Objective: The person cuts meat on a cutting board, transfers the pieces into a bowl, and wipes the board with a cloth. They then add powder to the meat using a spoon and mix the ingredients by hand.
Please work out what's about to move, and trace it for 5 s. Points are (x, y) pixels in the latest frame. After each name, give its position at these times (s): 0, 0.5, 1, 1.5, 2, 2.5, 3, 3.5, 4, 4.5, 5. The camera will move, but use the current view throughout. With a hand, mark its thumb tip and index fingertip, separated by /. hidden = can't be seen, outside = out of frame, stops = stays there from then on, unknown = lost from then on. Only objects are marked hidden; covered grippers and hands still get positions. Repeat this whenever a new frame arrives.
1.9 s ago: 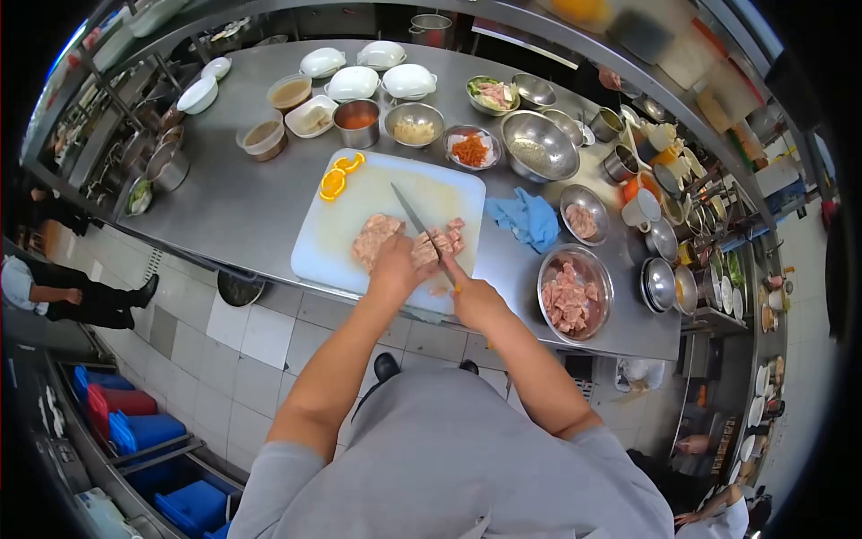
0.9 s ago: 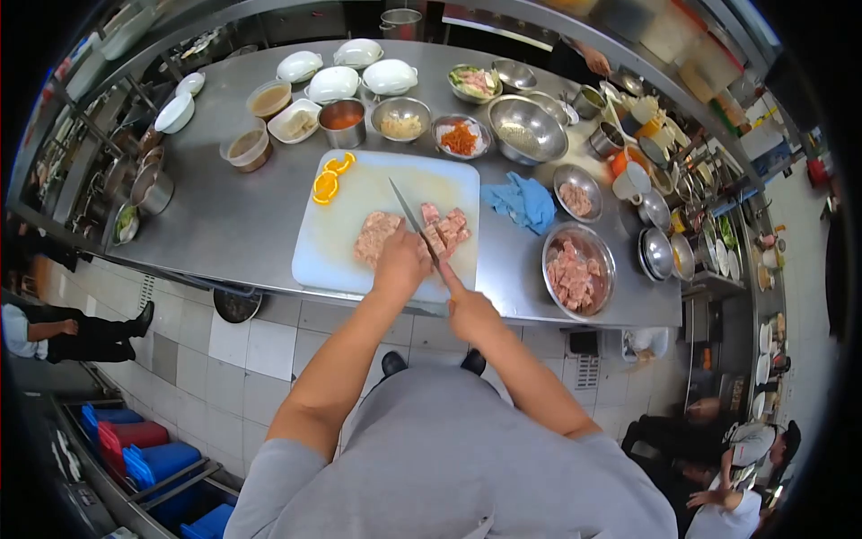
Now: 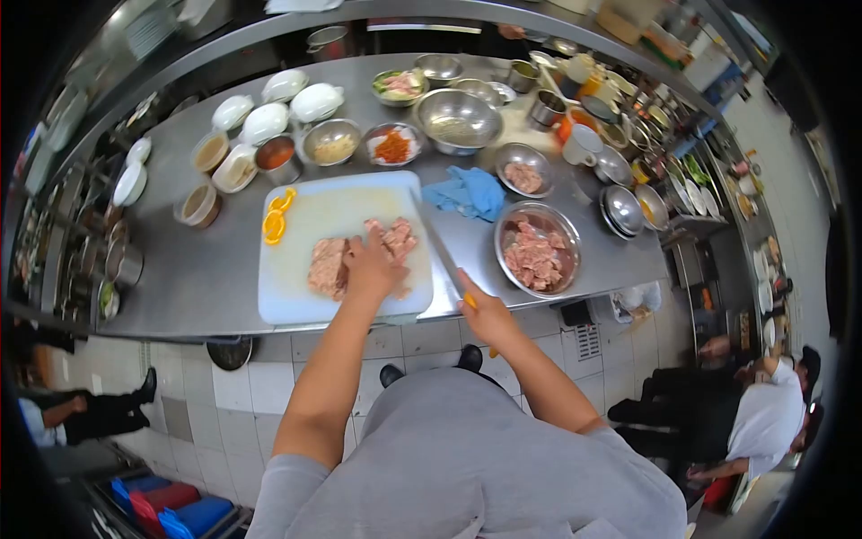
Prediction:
long knife with yellow handle: (451, 267) (426, 262) (568, 245) (586, 256) (567, 257) (588, 279) (590, 273) (596, 264) (591, 264) (537, 270) (438, 272)
bunch of diced raw meat: (395, 239) (394, 236) (551, 225) (550, 251) hidden hidden hidden hidden hidden hidden hidden
slab of raw meat: (329, 267) (329, 267) (329, 267) (329, 267) (329, 267) (329, 267) (329, 267) (329, 267) (329, 267) (342, 261) (346, 270)
left hand: (401, 268)/(373, 227) (405, 252)/(387, 225) (554, 236)/(553, 210) (416, 229)/(402, 201) (418, 227)/(408, 209) (411, 312)/(417, 272) (384, 265)/(387, 238) (488, 228)/(490, 208) (511, 216)/(498, 207) (361, 267)/(327, 247) (359, 282)/(331, 272)
right hand: (461, 301)/(462, 268) (451, 307)/(444, 268) (574, 291)/(582, 252) (591, 303)/(598, 272) (572, 310)/(583, 277) (583, 329)/(597, 303) (585, 323)/(598, 296) (595, 310)/(608, 283) (612, 309)/(613, 279) (549, 302)/(546, 267) (478, 314)/(464, 282)

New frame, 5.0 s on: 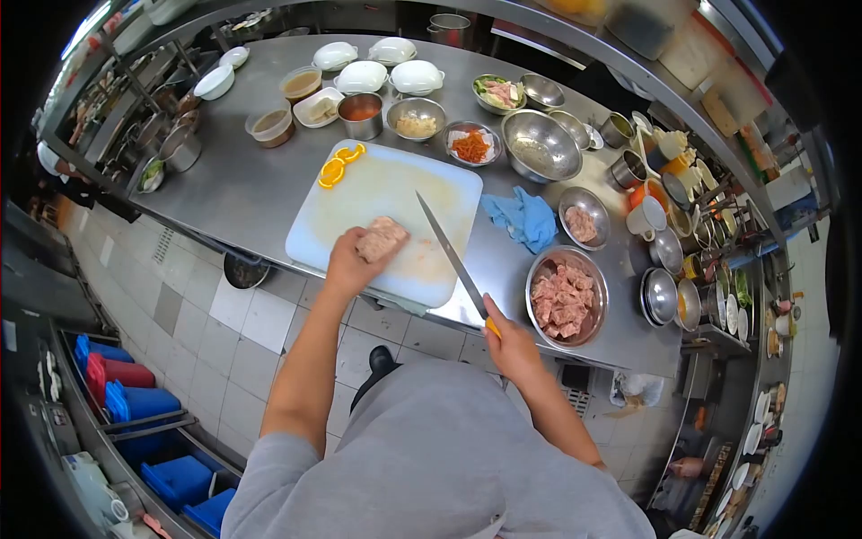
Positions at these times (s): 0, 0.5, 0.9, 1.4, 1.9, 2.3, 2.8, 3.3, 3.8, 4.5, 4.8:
long knife with yellow handle: (465, 276) (433, 219) (431, 163) (403, 158) (399, 168) (397, 224) (377, 244) (396, 234) (406, 150) (425, 176) (372, 244)
slab of raw meat: (381, 239) (389, 245) (384, 244) (381, 245) (378, 247) (368, 248) (370, 244) (358, 238) (349, 234) stops
left hand: (388, 255)/(367, 234) (386, 270)/(373, 248) (379, 268)/(370, 250) (375, 271)/(369, 258) (371, 271)/(366, 262) (369, 270)/(365, 263) (369, 262)/(365, 256) (361, 253)/(358, 245) (341, 250)/(339, 243) (343, 251)/(341, 242) (364, 257)/(363, 246)
right hand: (484, 331)/(484, 296) (434, 262)/(443, 220) (430, 244)/(429, 188) (420, 239)/(427, 179) (411, 245)/(412, 189) (415, 281)/(410, 240) (399, 292)/(394, 250) (392, 264)/(399, 220) (375, 244)/(393, 198) (376, 268)/(389, 230) (382, 298)/(386, 256)

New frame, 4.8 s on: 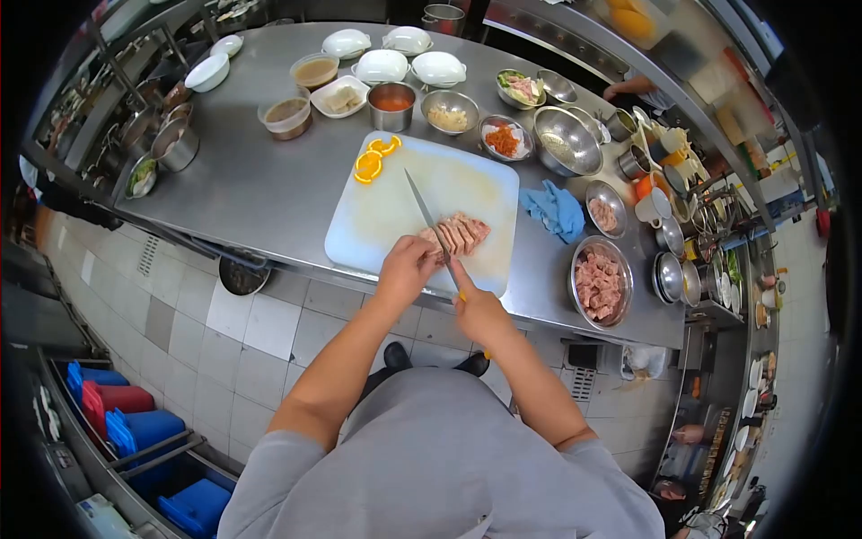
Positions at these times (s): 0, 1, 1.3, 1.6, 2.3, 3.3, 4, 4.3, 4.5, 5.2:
long knife with yellow handle: (440, 243) (523, 186) (428, 248) (489, 217) (508, 238) (467, 246) (438, 235) (457, 244) (435, 234) (433, 252)
slab of raw meat: (454, 236) (452, 237) (452, 237) (460, 233) (483, 232) (477, 227) stops
left hand: (434, 256)/(433, 245) (406, 259)/(401, 247) (416, 263)/(413, 247) (453, 246)/(421, 212) (456, 245)/(446, 191) (451, 243)/(417, 220) (447, 253)/(404, 221) (447, 247)/(414, 224) (452, 246)/(422, 227) (438, 257)/(421, 240)
right hand: (455, 298)/(457, 255) (488, 276)/(517, 242) (450, 302)/(444, 261) (491, 279)/(505, 234) (519, 292)/(526, 252) (500, 291)/(481, 254) (477, 279)/(456, 242) (500, 283)/(472, 245) (473, 274)/(450, 240) (467, 282)/(447, 249)

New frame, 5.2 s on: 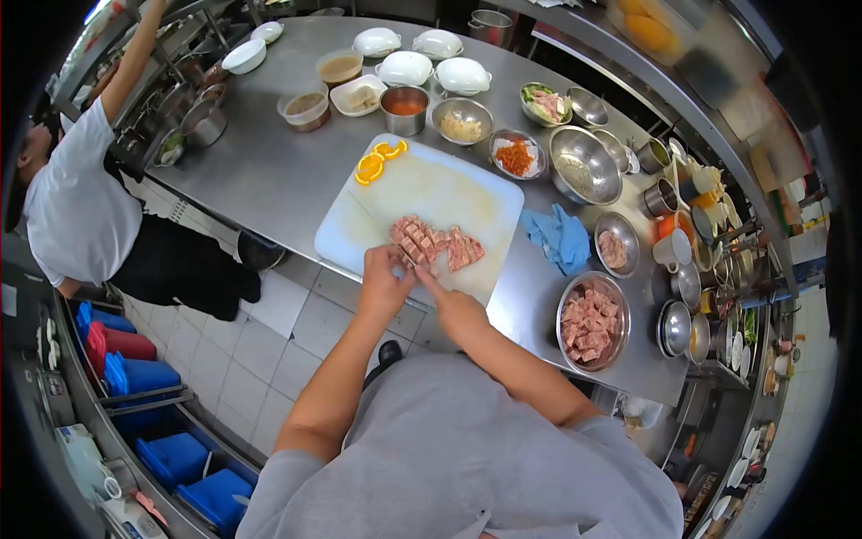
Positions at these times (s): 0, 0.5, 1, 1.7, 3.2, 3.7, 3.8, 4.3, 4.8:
long knife with yellow handle: (407, 263) (454, 240) (516, 279) (560, 211) (508, 295) stops
slab of raw meat: (434, 244) (433, 242) (428, 248) (440, 249) (469, 265) (463, 261) stops
left hand: (411, 269)/(397, 249) (445, 263)/(440, 242) (482, 270)/(488, 255) (459, 261)/(460, 249) (458, 291)/(456, 224) (445, 282)/(448, 227) (445, 280)/(449, 229) (440, 269)/(447, 230) (438, 267)/(447, 231)
right hand: (437, 298)/(421, 262) (470, 297)/(472, 257) (513, 326)/(523, 290) (535, 288)/(566, 250) (501, 347)/(515, 312) stops

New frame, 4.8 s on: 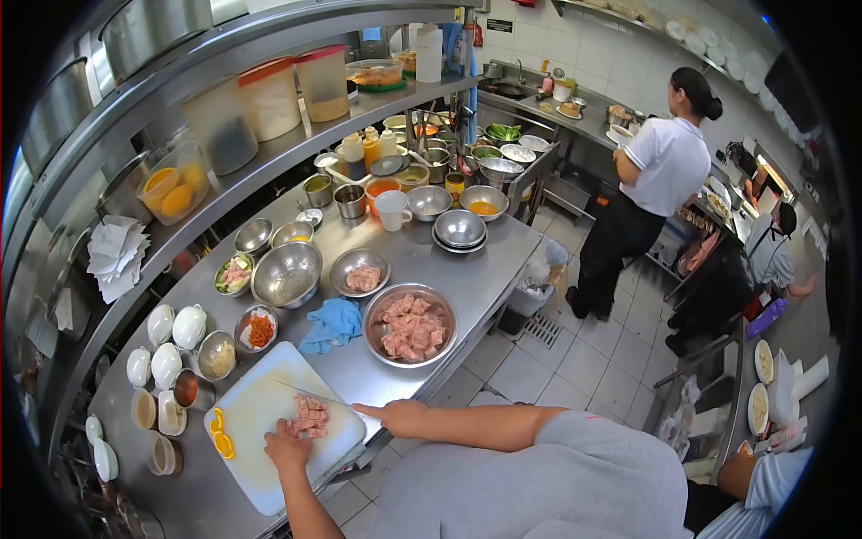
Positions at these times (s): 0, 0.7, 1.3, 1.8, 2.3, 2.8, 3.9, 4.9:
long knife with yellow handle: (339, 403) (337, 410) (310, 429) (292, 428) (391, 327) (437, 292) (329, 401) (347, 417)
slab of raw meat: (308, 416) (308, 419) (291, 434) (266, 416) (363, 318) (413, 316) hidden hidden
left hand: (307, 439)/(283, 420) (308, 436)/(284, 421) (299, 432)/(285, 412) (274, 418)/(261, 403) (373, 322)/(361, 303) (392, 320)/(383, 312) (305, 423)/(269, 411) (303, 401)/(291, 405)
right hand: (386, 423)/(357, 403) (383, 428)/(351, 408) (338, 450)/(316, 421) (313, 448)/(295, 413) (412, 362)/(395, 319) (469, 317)/(451, 290) (359, 416)/(345, 396) (375, 429)/(346, 410)

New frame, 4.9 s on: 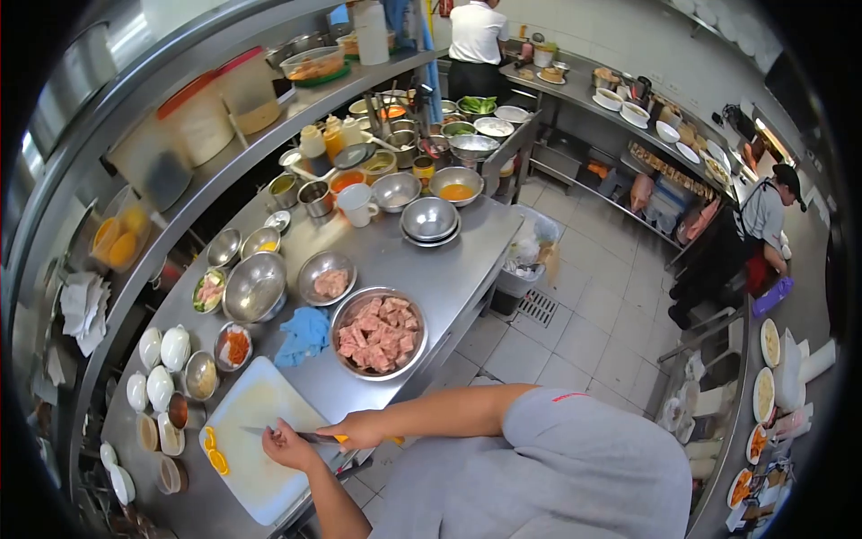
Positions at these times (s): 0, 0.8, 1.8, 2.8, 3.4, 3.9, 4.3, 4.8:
long knife with yellow handle: (317, 437) (433, 317) (364, 357) (451, 324) (448, 315) (431, 318) (383, 344) (351, 415)
blue cloth: (303, 336) (303, 336) (303, 336) (303, 336) (303, 336) (307, 342) (288, 430) (251, 510)
left hand: (278, 419)/(268, 423) (394, 308)/(381, 292) (275, 457)/(271, 455) (329, 342)/(328, 336) (355, 310)/(341, 309) (312, 342)/(303, 330) (292, 447)/(293, 432) (231, 508)/(232, 495)
right hand: (345, 448)/(316, 429) (453, 338)/(443, 310) (405, 381)/(389, 356) (473, 361)/(472, 332) (483, 336)/(468, 315) (464, 350)/(455, 323) (420, 376)/(409, 346) (394, 422)/(371, 405)

